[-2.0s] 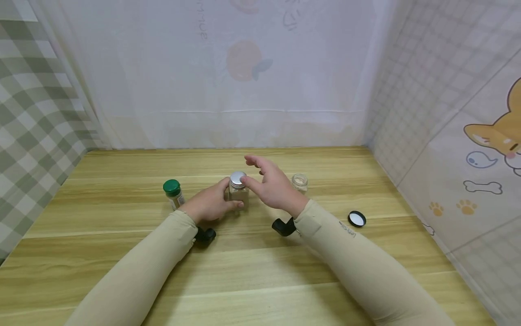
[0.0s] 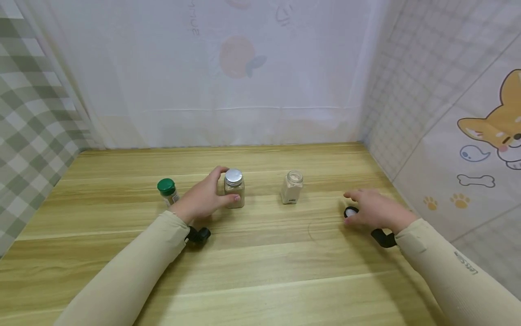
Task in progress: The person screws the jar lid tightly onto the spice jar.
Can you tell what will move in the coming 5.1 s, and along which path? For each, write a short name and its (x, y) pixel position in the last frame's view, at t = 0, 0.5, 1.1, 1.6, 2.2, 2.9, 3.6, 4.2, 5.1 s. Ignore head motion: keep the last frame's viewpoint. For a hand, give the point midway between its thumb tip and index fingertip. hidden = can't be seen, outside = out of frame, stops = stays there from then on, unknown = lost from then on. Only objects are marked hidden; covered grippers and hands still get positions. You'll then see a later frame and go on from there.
black jar lid with white liner: (351, 213) (352, 213) (352, 214) (353, 214) (353, 215) (353, 215) (350, 213) (338, 195) (320, 180)
left hand: (239, 183) (244, 172) (276, 175) (292, 183) (297, 186) stops
right hand: (350, 210) (356, 216) (357, 219) (357, 219) (358, 220) (358, 221) (356, 219) (344, 202) (324, 184)

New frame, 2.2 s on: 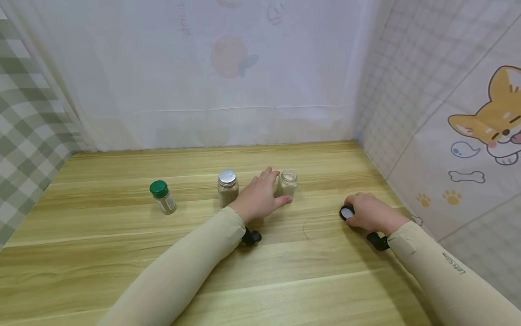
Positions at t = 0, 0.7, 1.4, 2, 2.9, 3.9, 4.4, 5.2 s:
black jar lid with white liner: (347, 213) (347, 213) (344, 211) (332, 194) (313, 179) (305, 176) stops
right hand: (352, 218) (352, 219) (351, 217) (338, 200) (318, 183) (309, 178) (308, 176) (304, 176)

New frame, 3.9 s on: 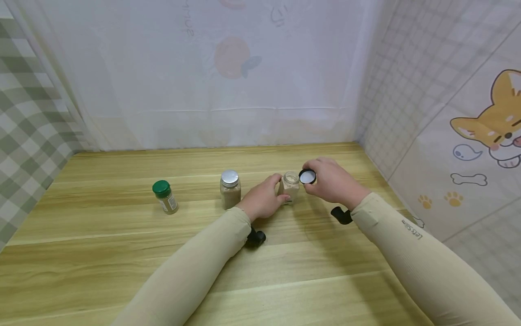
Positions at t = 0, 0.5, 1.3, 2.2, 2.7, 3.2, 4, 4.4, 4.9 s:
black jar lid with white liner: (308, 177) (307, 175) (305, 174) (297, 174) (294, 174) stops
right hand: (311, 179) (310, 177) (306, 177) (299, 180) (295, 181) (293, 182) stops

